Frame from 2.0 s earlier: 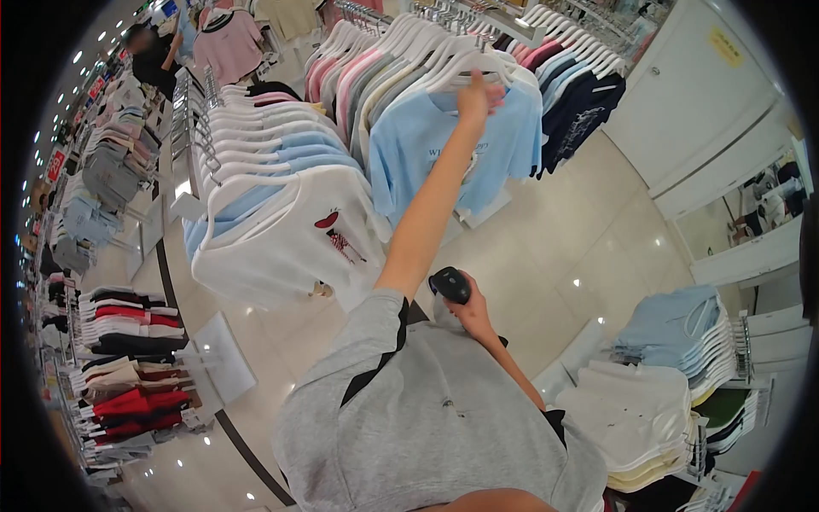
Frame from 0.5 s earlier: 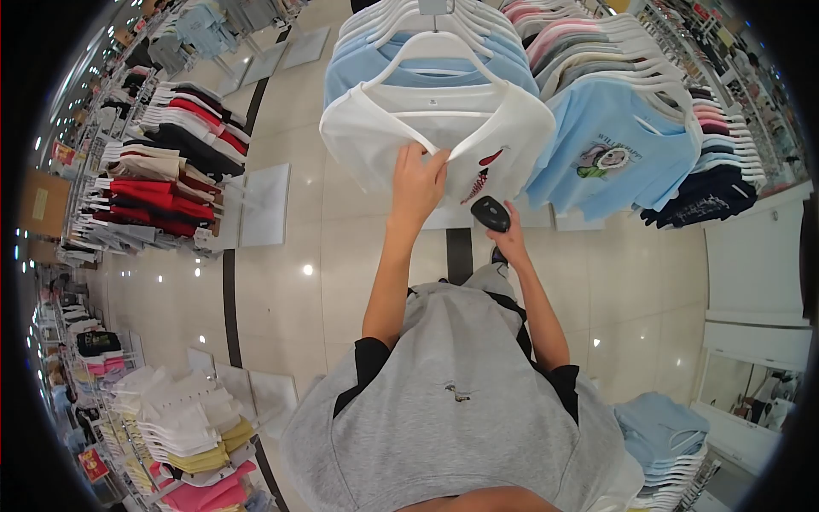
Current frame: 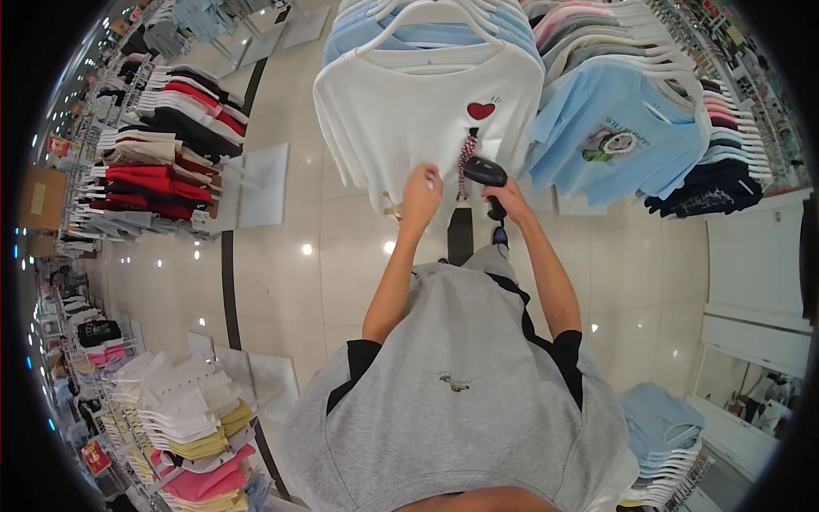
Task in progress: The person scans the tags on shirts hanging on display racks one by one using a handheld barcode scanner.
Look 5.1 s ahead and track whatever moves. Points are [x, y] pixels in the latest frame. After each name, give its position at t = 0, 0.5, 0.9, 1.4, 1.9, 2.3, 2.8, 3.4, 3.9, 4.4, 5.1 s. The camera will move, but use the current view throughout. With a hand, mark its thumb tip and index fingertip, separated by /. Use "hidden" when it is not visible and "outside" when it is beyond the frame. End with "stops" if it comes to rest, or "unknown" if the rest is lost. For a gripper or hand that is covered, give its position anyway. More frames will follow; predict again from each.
black handheld barcode scanner: [485, 173] [498, 184] [495, 240] [491, 230] [489, 241] [489, 245] [516, 255] [545, 248] [510, 243] [500, 244] [474, 206]
white T-shirt with red heart and braided trim: [429, 125] [461, 125] [463, 130] [458, 128] [448, 126] [448, 112] [537, 151] [630, 151] [622, 150] stops
light blue T-shirt with dark graphic: [358, 38] [358, 38] [358, 38] [358, 38] [358, 38] [358, 38] [358, 38] [358, 38] [358, 38] [431, 92] [447, 114]
left hand: [440, 177]/[433, 167] [476, 201]/[474, 201] [469, 186]/[477, 189] [479, 192]/[480, 188] [482, 188]/[480, 179] [417, 10]/[448, 2] [662, 145]/[664, 144] [690, 93]/[696, 113] [478, 100]/[461, 103] [481, 118]/[465, 117] [451, 170]/[453, 172]
right hand: [484, 193]/[483, 184] [489, 211]/[486, 191] [496, 259]/[496, 239] [495, 248]/[506, 216] [494, 255]/[502, 228] [492, 260]/[504, 234] [516, 272]/[531, 252] [541, 264]/[557, 248] [511, 260]/[523, 236] [503, 259]/[512, 234] [475, 221]/[478, 207]

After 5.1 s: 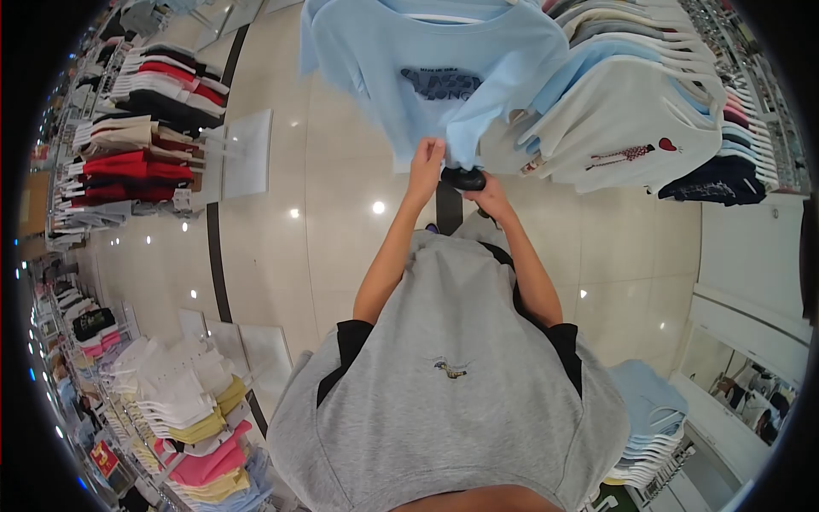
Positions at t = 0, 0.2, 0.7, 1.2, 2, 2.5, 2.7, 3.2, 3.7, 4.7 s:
black handheld barcode scanner: [465, 179] [491, 161] [491, 195] [464, 212] [481, 214] [498, 225] [504, 224] [529, 226] [496, 220] [469, 156]
light blue T-shirt with dark graphic: [438, 82] [440, 81] [439, 76] [428, 74] [423, 68] [458, 57] [526, 119] [653, 164] [636, 132] [636, 132]
light blue T-shirt with black script print: hidden hidden hidden hidden hidden [422, 46] [422, 46] [422, 46] [422, 46] [442, 114]
left hand: [441, 143]/[443, 144] [447, 176]/[450, 178] [437, 159]/[460, 167] [419, 164]/[437, 162] [456, 143]/[455, 129] [580, 20]/[590, 32] [654, 160]/[649, 162] [733, 104]/[733, 112] [524, 96]/[525, 94] [466, 110]/[462, 86]
right hand: [465, 196]/[469, 181] [486, 178]/[481, 171] [489, 216]/[489, 202] [464, 229]/[465, 217] [481, 229]/[492, 210] [494, 239]/[508, 221] [500, 241]/[517, 223] [522, 242]/[540, 227] [496, 237]/[509, 215] [457, 172]/[460, 153]

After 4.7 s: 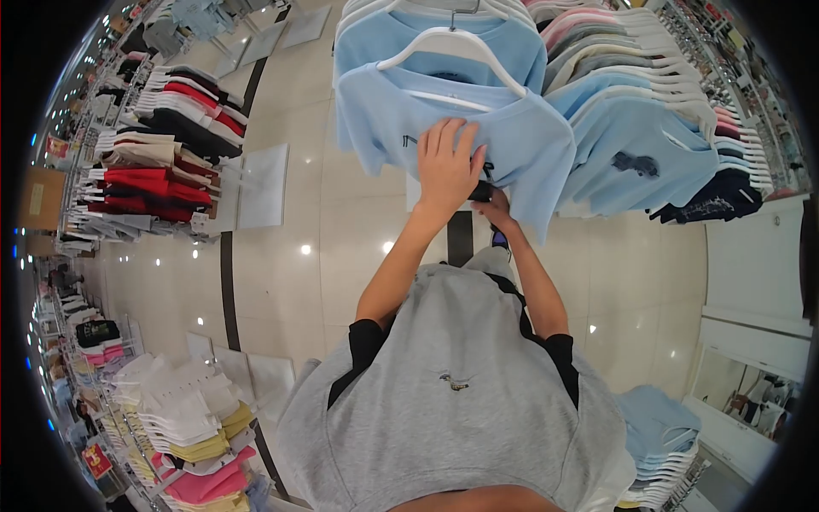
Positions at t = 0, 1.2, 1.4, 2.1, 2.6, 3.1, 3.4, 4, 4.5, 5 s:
black handheld barcode scanner: [481, 192] [489, 225] [486, 225] [477, 211] [473, 175] [472, 230] [476, 231] [464, 244] [454, 246] [456, 247]
light blue T-shirt with black script print: [458, 151] [465, 147] [464, 149] [456, 167] [444, 142] [443, 134] [446, 126] [454, 143] [454, 140] [466, 144]
left hand: [480, 146]/[477, 125] [457, 100]/[442, 100] [456, 114]/[447, 114] [422, 112]/[446, 119] [450, 123]/[445, 121] [440, 99]/[441, 95] [462, 96]/[453, 88] [441, 121]/[435, 114] [451, 95]/[452, 84] [481, 143]/[481, 130]
right hand: [470, 206]/[472, 189] [484, 239]/[494, 223] [484, 240]/[497, 219] [473, 231]/[494, 187] [475, 199]/[495, 153] [474, 249]/[486, 213] [478, 249]/[491, 214] [469, 263]/[477, 227] [460, 267]/[465, 230] [461, 266]/[466, 229]

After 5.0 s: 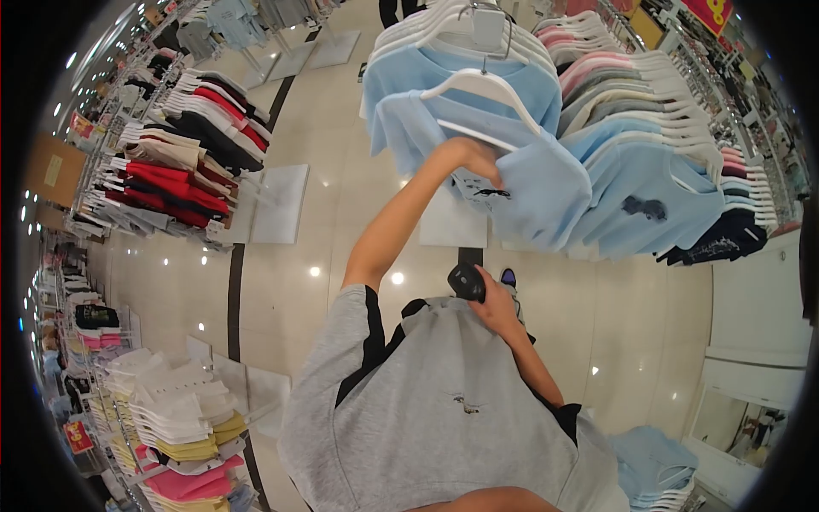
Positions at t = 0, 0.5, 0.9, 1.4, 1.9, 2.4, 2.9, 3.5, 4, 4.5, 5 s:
black handheld barcode scanner: [467, 283] [466, 283] [486, 282] [539, 297] [549, 292] [500, 295] [486, 296] [495, 257] [502, 256] [535, 241] [485, 277]
light blue T-shirt with black script print: [484, 183] [469, 178] [482, 170] [632, 242] [646, 213] stops
light blue T-shirt with dark graphic: [454, 96] [454, 96] [454, 96] [454, 96] [454, 96] [454, 96] [485, 128] [490, 213] [468, 197] [497, 200] [461, 182]
left hand: [498, 185]/[499, 171] [479, 81]/[492, 83] [595, 159]/[602, 161] [724, 200]/[717, 210] [674, 165]/[681, 189] [458, 87]/[444, 75] [483, 85]/[473, 67] [503, 207]/[490, 197] [473, 284]/[472, 268] [471, 232]/[486, 229] [447, 223]/[464, 214]
right hand: [470, 301]/[478, 266] [471, 302]/[480, 267] [488, 302]/[501, 270] [531, 314]/[554, 291] [544, 309]/[565, 287] [503, 313]/[516, 281] [490, 315]/[500, 282] [496, 269]/[500, 253] [503, 274]/[497, 263] [529, 259]/[543, 234] [483, 293]/[493, 266]

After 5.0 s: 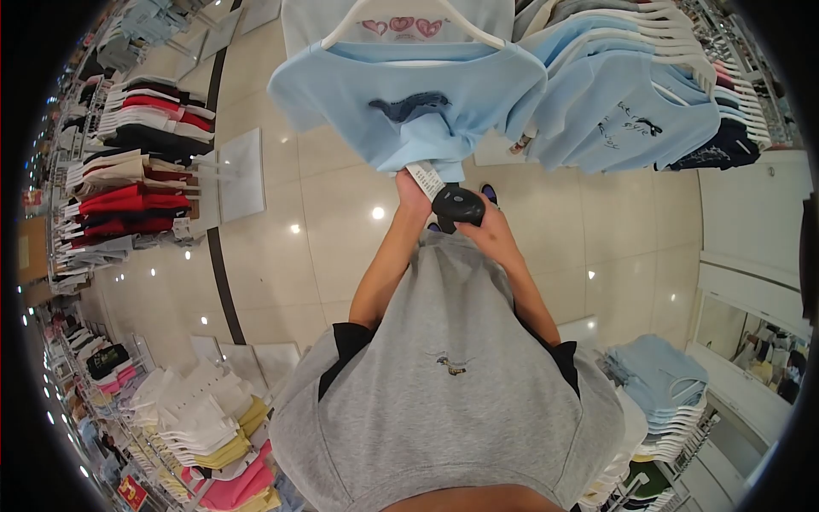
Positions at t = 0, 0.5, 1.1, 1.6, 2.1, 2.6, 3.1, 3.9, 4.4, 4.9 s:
black handheld barcode scanner: [458, 206] [468, 203] [503, 215] [548, 210] [526, 207] [493, 211] [473, 216] [466, 217] [465, 218] [455, 210]
light blue T-shirt with dark graphic: [412, 106] [441, 104] [496, 122] [652, 139] [619, 115] stops
white T-shirt with pink hearts print: [401, 26] [401, 26] [401, 26] [401, 26] [401, 26] [401, 26] [401, 26] [400, 22] [405, 45] [428, 134]
left hand: [406, 153]/[423, 140] [439, 85]/[445, 60] [661, 147]/[654, 154] [736, 92]/[737, 104] [684, 69]/[692, 76] [434, 13]/[426, 10] [419, 14]/outside [415, 14]/outside [431, 51]/[418, 55] [460, 120]/[448, 124]
right hand: [459, 224]/[466, 192] [469, 222]/[478, 191] [501, 234]/[516, 206] [542, 226]/[562, 207] [519, 220]/[536, 193] [495, 229]/[504, 198] [476, 232]/[482, 199] [470, 234]/[475, 201] [470, 234]/[473, 202] [461, 226]/[463, 194]

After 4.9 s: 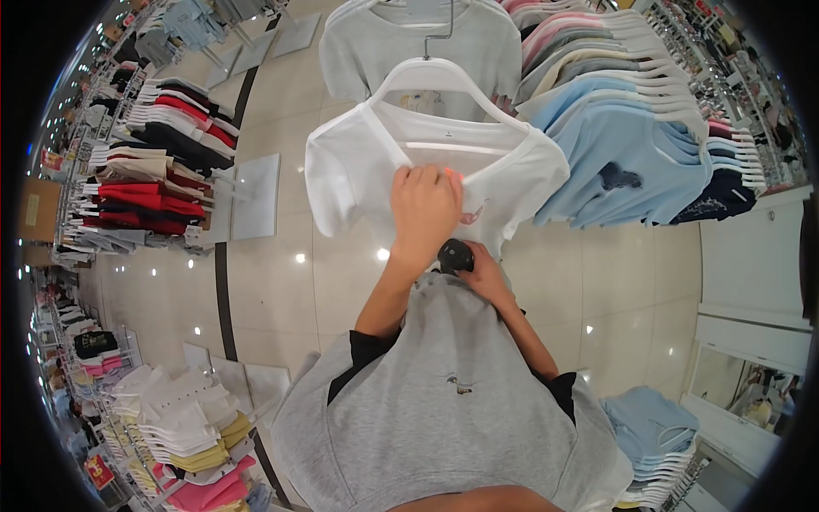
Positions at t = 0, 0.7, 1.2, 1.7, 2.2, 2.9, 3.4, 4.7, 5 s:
black handheld barcode scanner: [456, 257] [457, 248] [450, 175] [459, 237] [522, 255] [498, 242] [464, 249] [468, 216] [462, 215]
white T-shirt with pink hearts print: [438, 186] [428, 162] [430, 164] [446, 141] [613, 183] [617, 177] stops
pale gray T-shirt with lettering and cartoon print: [420, 77] [420, 77] [420, 77] [420, 77] [420, 77] [420, 77] [420, 77] [413, 188] [427, 174]
left hand: [465, 177]/[455, 180] [409, 112]/[407, 120] [425, 130]/[416, 132] [489, 46]/[521, 49] [710, 184]/[706, 198] [524, 86]/[526, 82] [406, 40]/[394, 22] [440, 213]/[426, 200] [441, 253]/[435, 243]
right hand: [460, 273]/[465, 242] [457, 266]/[465, 236] [451, 199]/[472, 154] [459, 255]/[472, 220] [511, 266]/[535, 243] [494, 262]/[511, 235] [465, 267]/[476, 234] [466, 229]/[469, 218] [461, 232]/[454, 219]

